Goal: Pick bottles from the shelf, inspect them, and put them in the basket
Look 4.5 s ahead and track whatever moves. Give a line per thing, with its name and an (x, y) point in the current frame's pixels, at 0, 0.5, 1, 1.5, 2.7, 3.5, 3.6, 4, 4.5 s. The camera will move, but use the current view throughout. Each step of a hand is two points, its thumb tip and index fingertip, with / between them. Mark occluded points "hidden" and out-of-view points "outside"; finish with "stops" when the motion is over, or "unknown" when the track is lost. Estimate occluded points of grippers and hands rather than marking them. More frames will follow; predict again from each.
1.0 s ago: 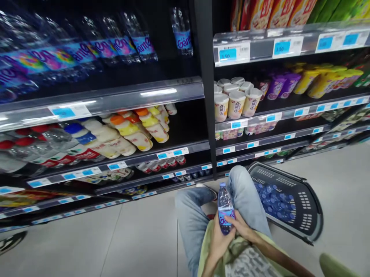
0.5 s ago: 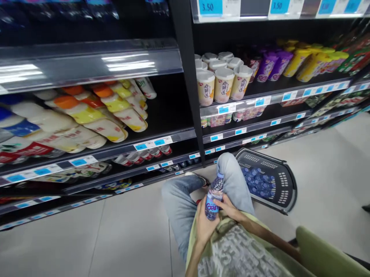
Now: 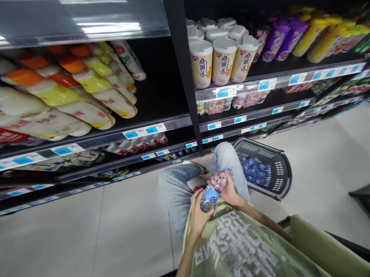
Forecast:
small Ganten water bottle with blue label: (212, 193) (214, 193) (212, 196) (214, 195) (217, 194) (222, 197) (222, 197) (222, 198) (222, 195)
left hand: (209, 204)/(205, 191) (212, 205)/(207, 192) (208, 205)/(207, 196) (210, 207)/(205, 196) (220, 210)/(211, 192) (215, 219)/(231, 216) (215, 219)/(231, 216) (214, 218)/(229, 215) (223, 218)/(227, 212)
right hand: (223, 170)/(217, 175) (224, 170)/(217, 176) (222, 173)/(219, 178) (224, 170)/(220, 177) (220, 169)/(220, 176) (229, 160)/(218, 170) (228, 160)/(218, 170) (229, 158)/(220, 172) (225, 160)/(216, 171)

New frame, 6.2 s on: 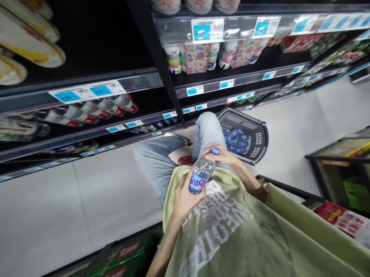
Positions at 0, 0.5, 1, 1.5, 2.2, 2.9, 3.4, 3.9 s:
small Ganten water bottle with blue label: (202, 173) (230, 164) (250, 138) (238, 125) (233, 128) (230, 130) hidden hidden
left hand: (199, 186)/(195, 165) (217, 169)/(225, 156) (220, 121)/(221, 124) stops
right hand: (204, 159)/(202, 158) (243, 169)/(233, 157) (255, 142)/(257, 141) (238, 125)/(241, 123) (231, 127)/(233, 126) (232, 129)/(230, 128) unknown

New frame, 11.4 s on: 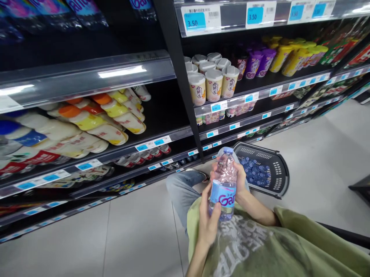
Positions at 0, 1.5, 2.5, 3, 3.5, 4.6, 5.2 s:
small Ganten water bottle with blue label: (224, 187) (227, 188) (219, 178) (238, 186) (261, 174) hidden (241, 158)
left hand: (216, 201)/(214, 183) (239, 211)/(217, 199) (224, 192)/(207, 182) (222, 184)/(225, 189) (247, 160)/(246, 158) (231, 150)/(232, 151) (230, 151)/(232, 152)
right hand: (231, 160)/(218, 161) (215, 161)/(208, 172) (223, 157)/(221, 159) (249, 177)/(244, 172) (275, 178)/(268, 171) unknown

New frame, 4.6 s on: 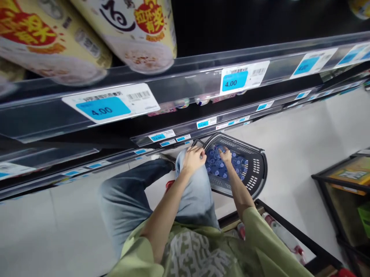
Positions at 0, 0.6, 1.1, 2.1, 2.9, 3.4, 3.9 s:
left hand: (202, 154)/(203, 156) (200, 154)/(202, 157) (200, 154)/(202, 157) (200, 152)/(201, 154) (193, 162)/(200, 160) unknown

